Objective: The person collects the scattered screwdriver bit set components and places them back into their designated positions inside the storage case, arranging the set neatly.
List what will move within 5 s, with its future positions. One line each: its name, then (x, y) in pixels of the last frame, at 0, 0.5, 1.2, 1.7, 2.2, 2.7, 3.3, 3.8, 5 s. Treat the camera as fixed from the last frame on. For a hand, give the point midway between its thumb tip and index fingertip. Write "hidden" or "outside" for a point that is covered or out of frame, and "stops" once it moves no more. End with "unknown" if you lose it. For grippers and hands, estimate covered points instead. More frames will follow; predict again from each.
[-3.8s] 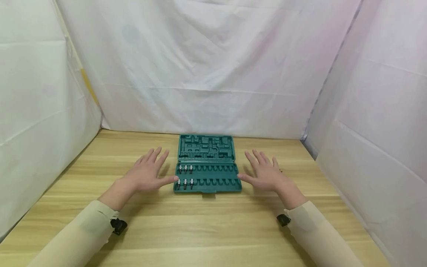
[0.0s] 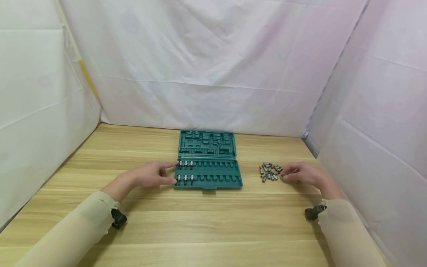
silver socket bit with dark tip: (282, 177) (274, 166) (250, 153) (234, 153) (223, 154) (214, 155) (205, 155) (197, 159) (197, 163)
right hand: (284, 178) (276, 166) (250, 152) (235, 152) (224, 154) (213, 155) (204, 156) (197, 160) (196, 164)

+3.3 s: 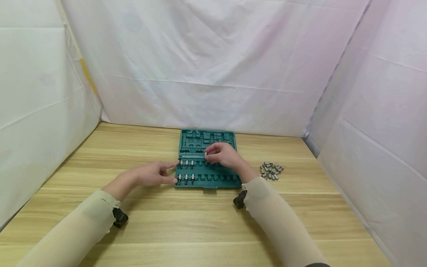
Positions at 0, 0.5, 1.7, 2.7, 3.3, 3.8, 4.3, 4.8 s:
silver socket bit with dark tip: (206, 155) (198, 159) (198, 163) stops
right hand: (205, 155) (198, 159) (197, 163) (197, 165) (197, 164) (198, 164) (197, 164) (199, 161)

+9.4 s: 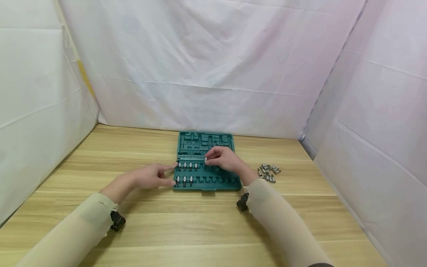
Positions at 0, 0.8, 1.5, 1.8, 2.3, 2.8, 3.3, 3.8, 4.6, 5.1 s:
right hand: (205, 161) (201, 166) (201, 166) (200, 167) (201, 167) (206, 165) (224, 166) (256, 167) (277, 181) (278, 183)

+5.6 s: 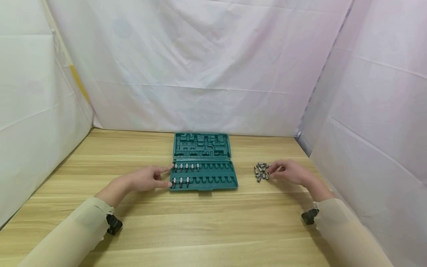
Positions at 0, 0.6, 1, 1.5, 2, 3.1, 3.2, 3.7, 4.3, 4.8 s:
silver socket bit with dark tip: (268, 172) (244, 161) (230, 161) (219, 159) (209, 159) (203, 166) stops
right hand: (271, 176) (244, 163) (229, 162) (217, 160) (208, 160) (203, 167) stops

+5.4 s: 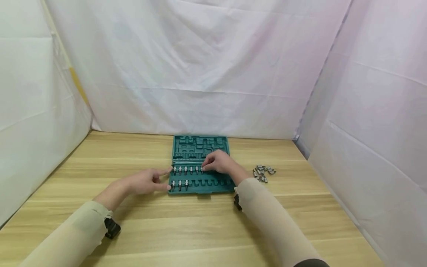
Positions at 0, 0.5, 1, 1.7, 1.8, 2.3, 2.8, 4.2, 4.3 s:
silver socket bit with dark tip: hidden hidden hidden (266, 180) (266, 180) (266, 179) (266, 179) (235, 167) (232, 167)
right hand: (202, 169) (202, 169) (215, 164) (266, 175) (268, 177) (269, 182) (269, 182) (235, 166) (232, 166)

